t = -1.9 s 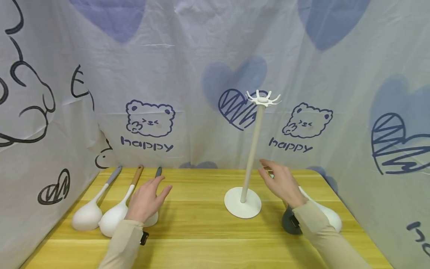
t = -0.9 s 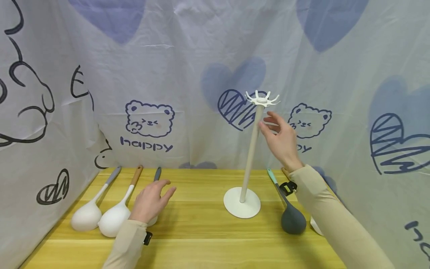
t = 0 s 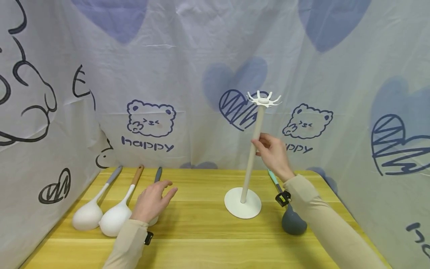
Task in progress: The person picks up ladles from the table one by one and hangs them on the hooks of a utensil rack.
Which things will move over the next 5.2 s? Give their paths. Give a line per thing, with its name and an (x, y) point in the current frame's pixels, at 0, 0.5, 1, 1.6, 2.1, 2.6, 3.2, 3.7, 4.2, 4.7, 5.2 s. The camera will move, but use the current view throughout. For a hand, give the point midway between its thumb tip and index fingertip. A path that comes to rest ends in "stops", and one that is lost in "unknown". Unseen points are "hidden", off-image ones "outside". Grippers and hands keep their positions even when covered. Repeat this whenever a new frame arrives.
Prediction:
white utensil rack: (251, 158) (250, 159) (243, 159) (228, 160) (221, 163) stops
left hand: (176, 183) (180, 185) (185, 186) (186, 189) (186, 190) (186, 190) (180, 187) (170, 187) (162, 191) (157, 191) (156, 193)
right hand: (249, 139) (248, 137) (240, 138) (226, 139) (218, 142) (217, 143) (223, 149) (227, 156) (228, 161) (229, 165) (230, 166)

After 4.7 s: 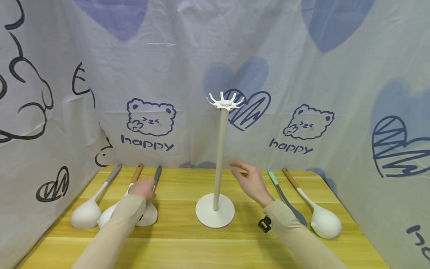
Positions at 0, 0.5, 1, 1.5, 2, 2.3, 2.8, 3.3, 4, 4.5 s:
white ladle with dark gray handle: (153, 191) (153, 190) (153, 189) (155, 187) (158, 180) (160, 173) (163, 162) (171, 156) (183, 150) (187, 147)
left hand: (156, 190) (155, 193) (154, 191) (155, 191) (158, 185) (161, 180) (166, 165) (174, 161) (186, 154) (190, 150)
right hand: (229, 165) (230, 166) (230, 167) (229, 167) (231, 160) (233, 152) (235, 134) (239, 108) (234, 102) (232, 104)

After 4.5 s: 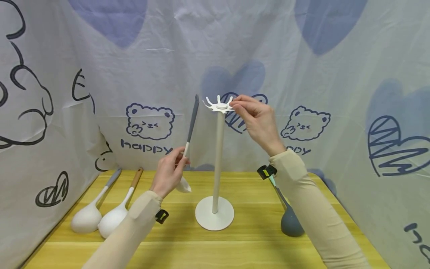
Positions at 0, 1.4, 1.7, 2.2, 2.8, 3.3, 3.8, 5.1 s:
white ladle with dark gray handle: (186, 150) (182, 140) (179, 138) (178, 136) (189, 142) (194, 147) (198, 149) (205, 152)
left hand: (189, 153) (184, 141) (182, 138) (182, 135) (190, 144) (196, 149) (198, 153) (204, 159)
right hand: (229, 107) (229, 110) (228, 110) (228, 110) (228, 109) (228, 109) (230, 109) (236, 113)

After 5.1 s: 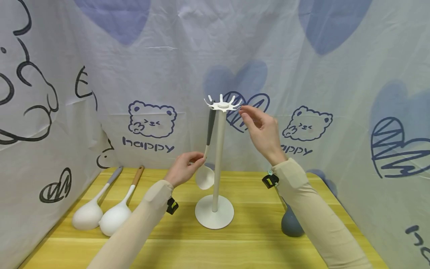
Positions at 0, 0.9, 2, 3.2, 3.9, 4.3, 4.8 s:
left hand: (205, 158) (192, 157) (157, 171) (131, 195) unknown
right hand: (238, 112) (237, 135) (237, 152) (237, 166) (240, 169) stops

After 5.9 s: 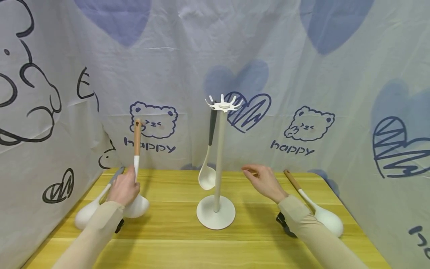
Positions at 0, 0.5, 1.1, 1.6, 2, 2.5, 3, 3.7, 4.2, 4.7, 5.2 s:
white ladle with wooden handle: (136, 169) (147, 160) (156, 154) (167, 154) (174, 154) (181, 149) (185, 147) (187, 147) (190, 150) (191, 152) (195, 153)
left hand: (138, 176) (149, 164) (160, 159) (169, 156) (176, 155) (183, 152) (186, 150) (188, 151) (191, 153) (192, 155) (196, 158)
right hand: (239, 168) (234, 164) (229, 154) (228, 146) (226, 139) (235, 120) (239, 106) (235, 107) stops

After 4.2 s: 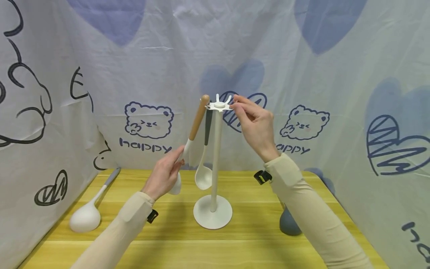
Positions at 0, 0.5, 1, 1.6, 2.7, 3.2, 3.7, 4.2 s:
white ladle with wooden handle: (185, 150) (187, 152) (191, 153) (197, 156) stops
left hand: (187, 153) (188, 155) (192, 158) (196, 163) (198, 160) (197, 159) (198, 159) (191, 160)
right hand: (230, 107) (230, 108) (230, 108) (230, 108) (230, 107) (234, 107) (238, 110) (236, 125)

